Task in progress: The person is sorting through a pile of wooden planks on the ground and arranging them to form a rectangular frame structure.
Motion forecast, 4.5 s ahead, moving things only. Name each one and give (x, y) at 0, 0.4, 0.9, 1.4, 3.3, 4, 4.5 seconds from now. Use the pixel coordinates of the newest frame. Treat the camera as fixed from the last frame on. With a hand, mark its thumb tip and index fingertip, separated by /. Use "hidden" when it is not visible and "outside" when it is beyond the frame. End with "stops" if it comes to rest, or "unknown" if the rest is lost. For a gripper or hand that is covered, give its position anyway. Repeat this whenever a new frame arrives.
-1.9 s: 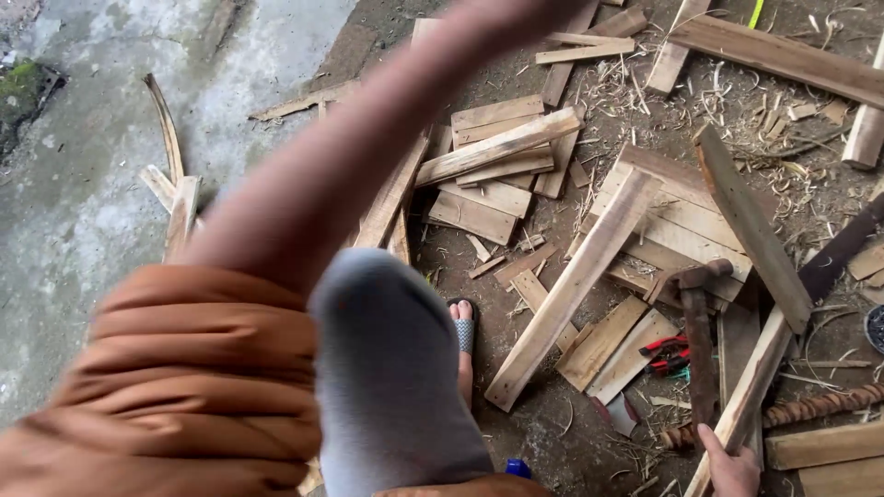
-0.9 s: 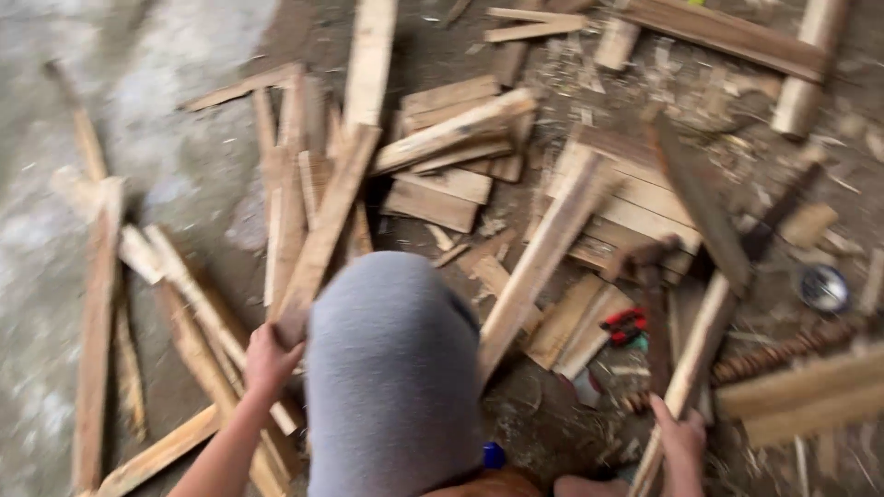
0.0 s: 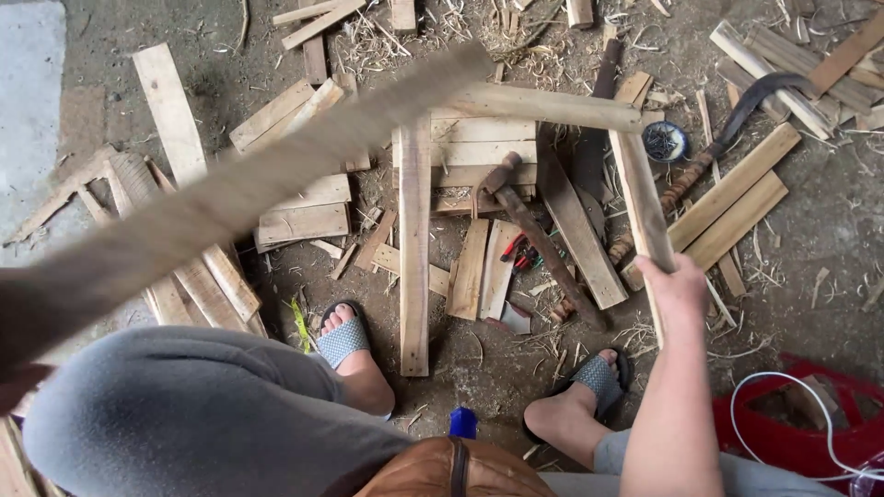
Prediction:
brown wooden plank: (249, 191) (490, 295) (634, 333) (641, 342) (608, 342) stops
L-shaped frame of two joined planks: (626, 142) (624, 137) (601, 156) (586, 163) (574, 158) (586, 162) (613, 163)
left hand: (93, 378)/(77, 318) (382, 326)/(390, 301) (550, 379)/(541, 351) (546, 412)/(542, 373) (461, 190)/(457, 166) (369, 120)/(365, 108) (398, 131)/(391, 118)
right hand: (627, 261)/(658, 263) (635, 248)/(666, 248) (594, 263)/(617, 264) (588, 281)/(615, 272) (588, 286)/(625, 271) (605, 269)/(619, 273) (612, 274)/(632, 282)

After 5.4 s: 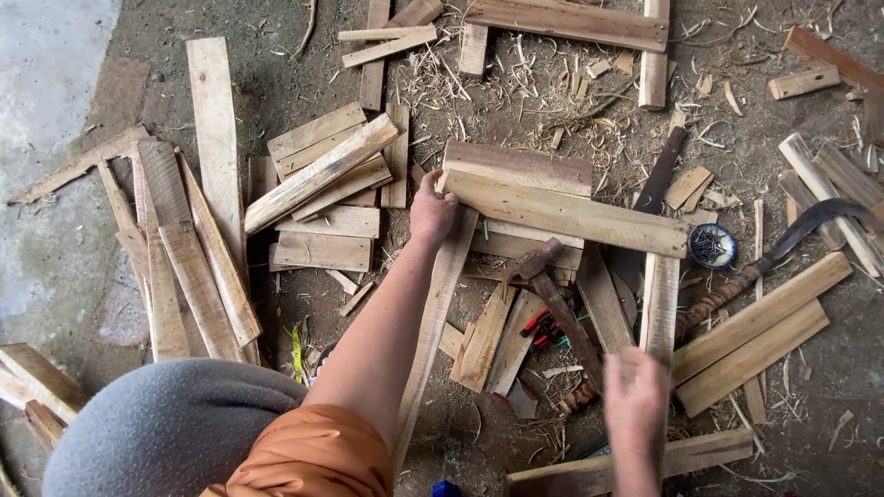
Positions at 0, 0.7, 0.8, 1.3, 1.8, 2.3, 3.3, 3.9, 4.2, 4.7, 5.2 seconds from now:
L-shaped frame of two joined planks: (662, 276) (662, 276) (662, 276) (662, 276) (662, 276) (663, 263) (670, 255) (669, 249) (666, 259) stops
long pale plank with reddish streak: (434, 324) (427, 331) (427, 334) (468, 340) (452, 337) (454, 325) (451, 317) (431, 314) (431, 314) (447, 321) (456, 321)
left hand: (448, 201)/(441, 172) (446, 200)/(453, 167) (446, 199)/(452, 169) (442, 202)/(448, 171) (443, 201)/(449, 169) (451, 201)/(449, 174) (454, 204)/(457, 170) stops
right hand: (606, 359)/(623, 354) (420, 375)/(424, 369) (419, 375)/(422, 367) (471, 376)/(483, 337) (456, 371)/(455, 350) (510, 233)/(522, 203) (655, 255)/(684, 259) (657, 253)/(692, 247) (500, 303)/(507, 285) (446, 320)/(454, 296) (457, 327)/(474, 300)

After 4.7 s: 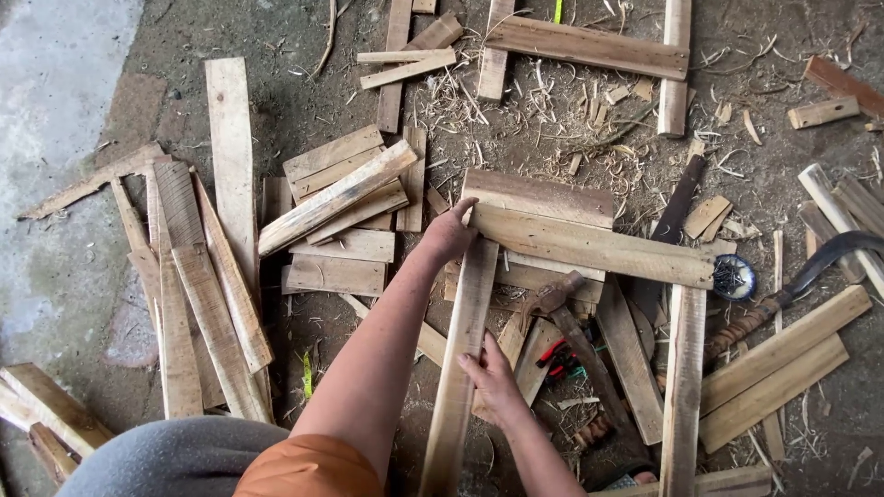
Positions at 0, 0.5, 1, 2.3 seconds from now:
left hand: (471, 232)/(474, 198) (470, 230)/(477, 199) (470, 226)/(475, 200) (481, 246)/(488, 211)
right hand: (458, 355)/(466, 328) (469, 361)/(486, 331) (457, 356)/(468, 324) (529, 256)/(504, 224)

